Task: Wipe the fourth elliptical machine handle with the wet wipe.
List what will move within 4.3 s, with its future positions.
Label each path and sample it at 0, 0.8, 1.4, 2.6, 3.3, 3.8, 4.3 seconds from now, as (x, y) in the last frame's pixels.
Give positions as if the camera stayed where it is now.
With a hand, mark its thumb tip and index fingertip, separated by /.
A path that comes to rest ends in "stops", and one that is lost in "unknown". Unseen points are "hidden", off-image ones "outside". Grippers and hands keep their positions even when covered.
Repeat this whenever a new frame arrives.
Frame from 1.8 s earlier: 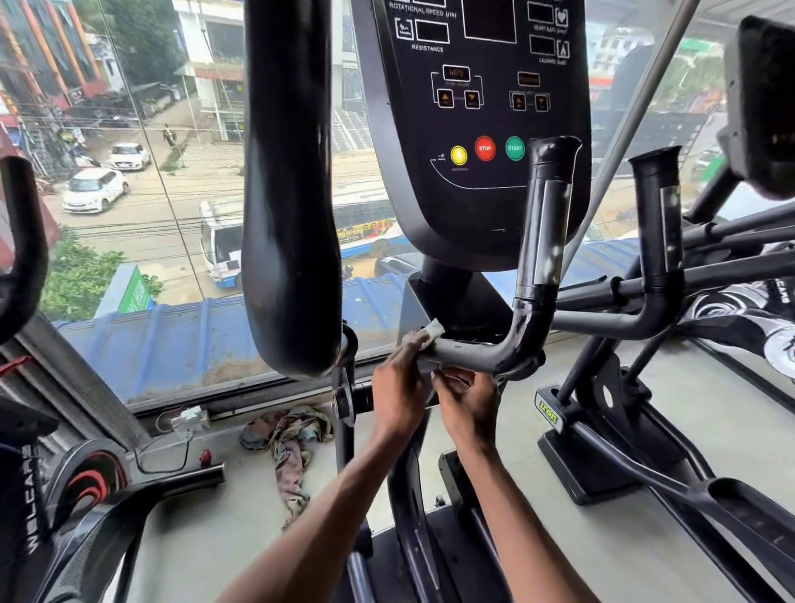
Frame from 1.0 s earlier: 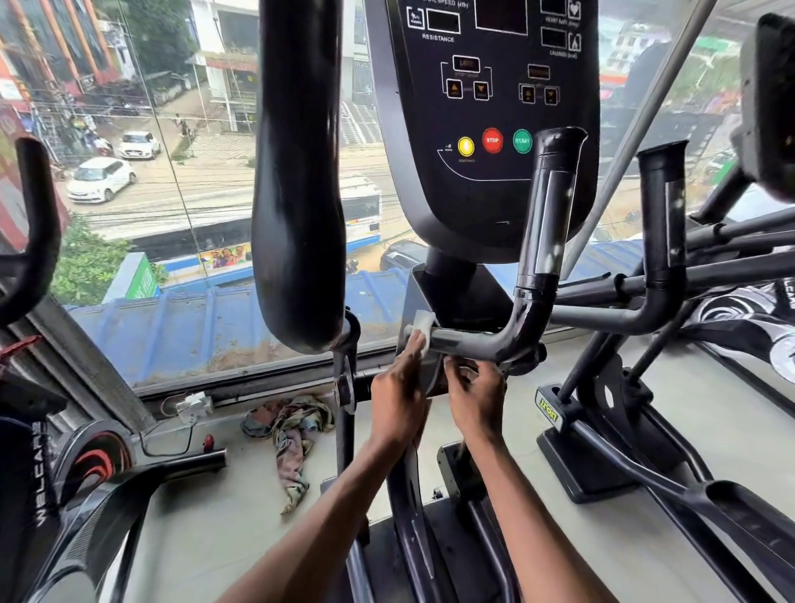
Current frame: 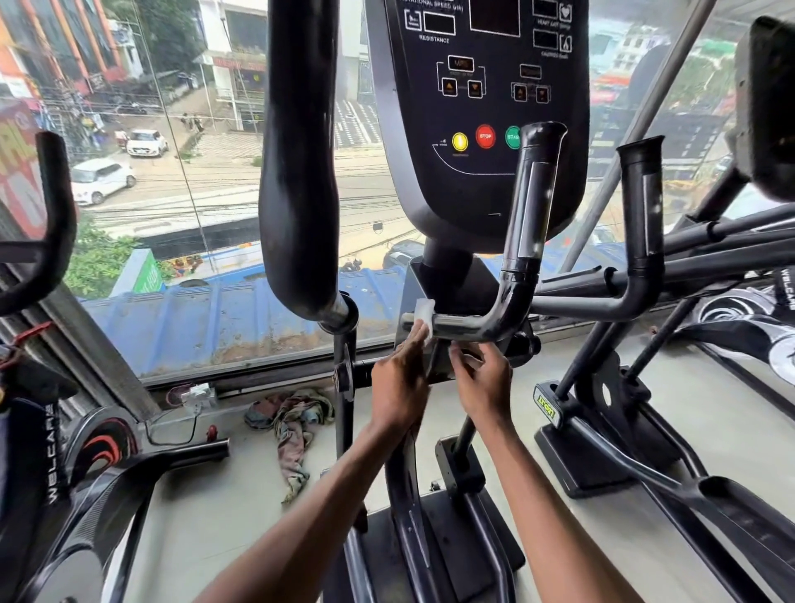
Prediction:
white wet wipe: (425, 312) (463, 311) (494, 314) (458, 349) (469, 326) (444, 325) (422, 324)
left hand: (421, 359)/(427, 325) (444, 356)/(456, 319) (487, 346)/(489, 300) (442, 387)/(460, 354) (479, 343)/(471, 318) unknown
right hand: (453, 348)/(454, 345) (505, 337)/(490, 327) (514, 337)/(493, 330) (466, 362)/(459, 346) (475, 327)/(456, 321) unknown

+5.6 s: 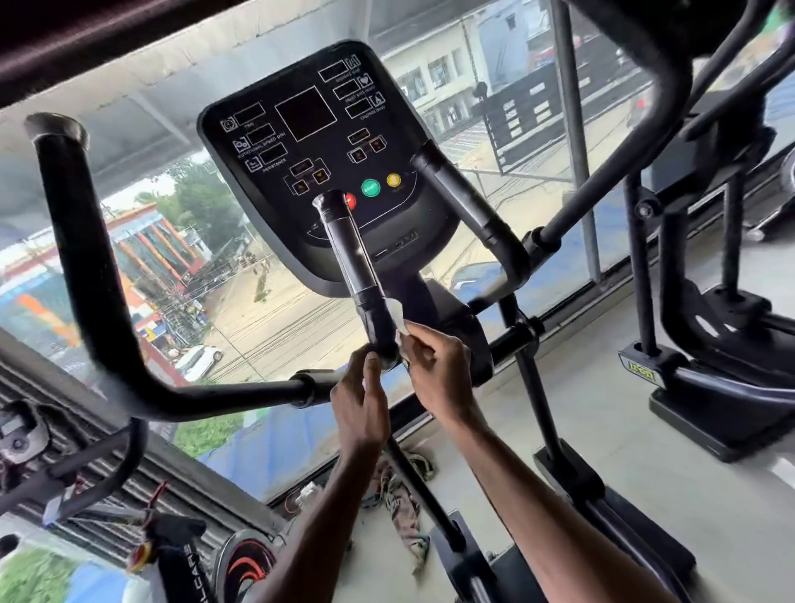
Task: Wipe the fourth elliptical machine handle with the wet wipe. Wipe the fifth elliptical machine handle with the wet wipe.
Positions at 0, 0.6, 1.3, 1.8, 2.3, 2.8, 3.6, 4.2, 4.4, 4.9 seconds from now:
white wet wipe: (396, 317) (401, 362) (424, 382) (442, 398) outside hidden hidden hidden hidden hidden
left hand: (368, 353)/(386, 350) (372, 355)/(389, 357) (371, 357)/(388, 356) (407, 409)/(397, 398) outside unknown
right hand: (411, 336)/(410, 321) (397, 360)/(387, 349) (393, 384)/(388, 370) (456, 414)/(448, 404) outside unknown

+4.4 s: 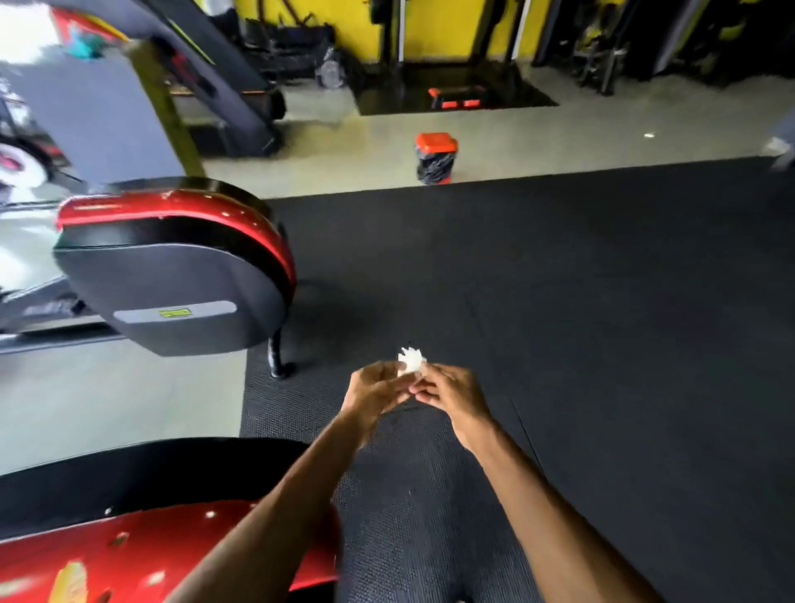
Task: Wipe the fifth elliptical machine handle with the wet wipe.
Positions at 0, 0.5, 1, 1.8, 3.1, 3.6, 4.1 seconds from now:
white wet wipe: (411, 362) (337, 268) (236, 233) (11, 249) outside outside hidden
left hand: (418, 382)/(410, 377) (324, 270)/(330, 269) (219, 232)/(225, 226) outside unknown
right hand: (422, 368)/(414, 376) (341, 268)/(337, 274) (242, 220)/(241, 219) outside outside outside unknown

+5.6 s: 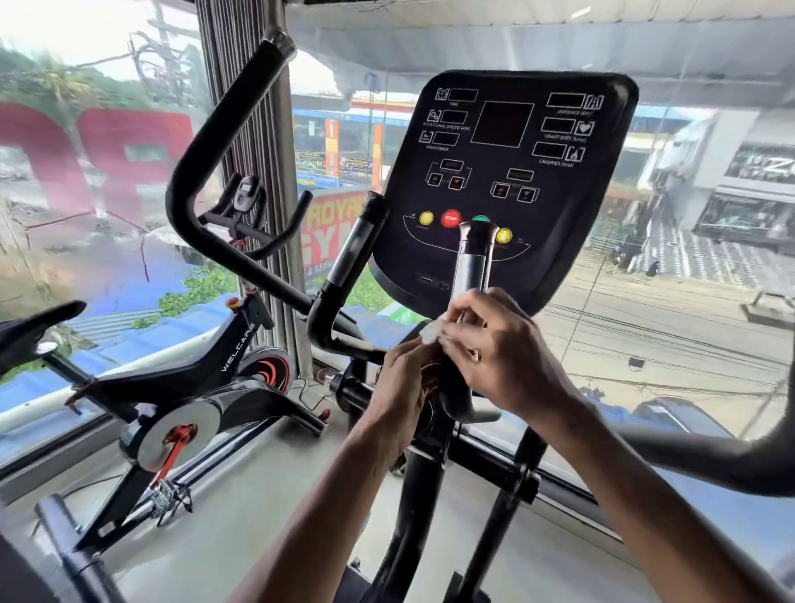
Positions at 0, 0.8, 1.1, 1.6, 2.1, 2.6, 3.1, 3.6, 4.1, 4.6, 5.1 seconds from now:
white wet wipe: (434, 331) (498, 238) (464, 240) (425, 355) (434, 363) (439, 382) (469, 406) (448, 425) (487, 431) (479, 426) (494, 426)
left hand: (441, 350)/(462, 351) (438, 354)/(468, 344) (440, 355)/(464, 347) (427, 380)/(455, 374) (409, 368)/(449, 370) (409, 361)/(449, 368) (451, 366)/(464, 367) (456, 373)/(471, 380) (466, 380)/(467, 383) (464, 380)/(467, 381) (467, 379)/(461, 383)
right hand: (449, 323)/(448, 320) (503, 245)/(498, 249) (475, 249)/(476, 238) (442, 351)/(443, 349) (456, 373)/(456, 360) (463, 384)/(461, 370) (467, 421)/(476, 412) (441, 419)/(451, 418) (470, 425)/(478, 423) (486, 418)/(472, 426) (494, 415)/(483, 424)

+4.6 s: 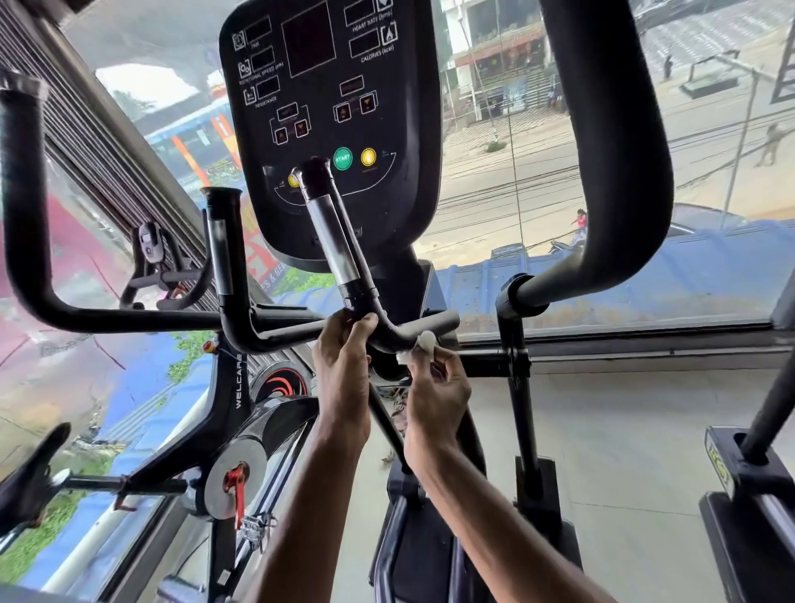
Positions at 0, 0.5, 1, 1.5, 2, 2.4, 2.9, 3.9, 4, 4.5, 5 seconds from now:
white wet wipe: (421, 346) (445, 336) (455, 330) (464, 325) (451, 325) (457, 309) (445, 309) (412, 319) (416, 316) (408, 325) (390, 320)
left hand: (372, 318)/(379, 316) (372, 316)/(376, 321) (384, 326)/(386, 330) (382, 324)/(386, 327) (384, 325)/(387, 318) (386, 325)/(391, 318) (388, 322)/(394, 317) (379, 326)/(375, 316) (379, 326)/(374, 315) (380, 326)/(374, 317) (363, 330)/(375, 312)
right hand: (424, 336)/(416, 349) (442, 327)/(435, 339) (455, 323)/(453, 324) (464, 316)/(454, 322) (450, 322)/(443, 329) (458, 309)/(452, 311) (449, 294)/(437, 309) (422, 318)/(414, 316) (423, 314)/(415, 312) (417, 327)/(410, 318) (395, 326)/(392, 318)

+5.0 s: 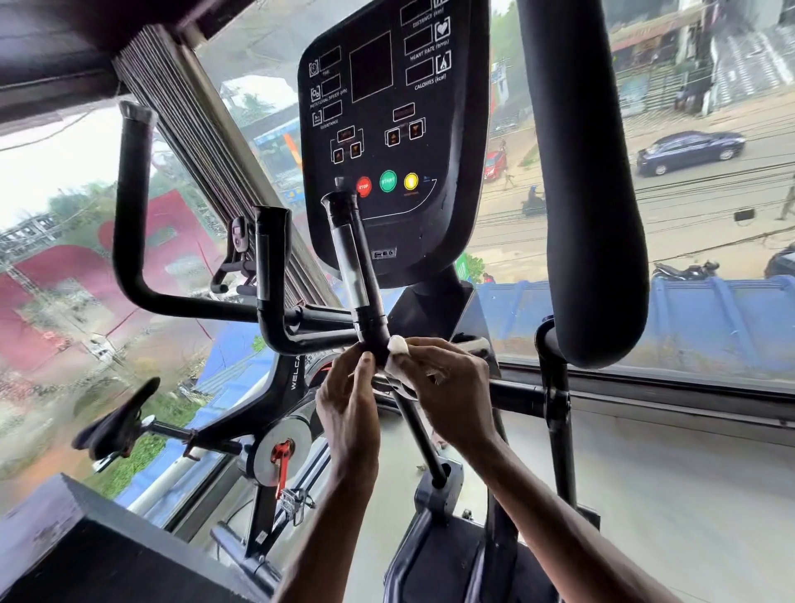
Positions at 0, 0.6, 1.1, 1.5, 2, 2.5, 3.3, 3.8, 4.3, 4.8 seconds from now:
white wet wipe: (397, 347) (397, 325) (376, 266) (368, 245) (380, 294) (417, 354) (412, 355) (471, 340) (472, 337) (409, 357)
left hand: (365, 355)/(380, 338) (362, 352)/(377, 345) (356, 330)/(368, 324) (357, 326)/(367, 325) (358, 327)/(370, 323) (370, 340)/(380, 334) (374, 348)/(386, 345) stops
right hand: (401, 354)/(400, 346) (392, 328)/(391, 337) (378, 277)/(374, 282) (364, 249)/(367, 252) (378, 307)/(379, 303) (434, 360)/(428, 347) (427, 362)/(416, 349) (494, 349)/(480, 337) (499, 349)/(484, 331) (421, 361)/(416, 347)

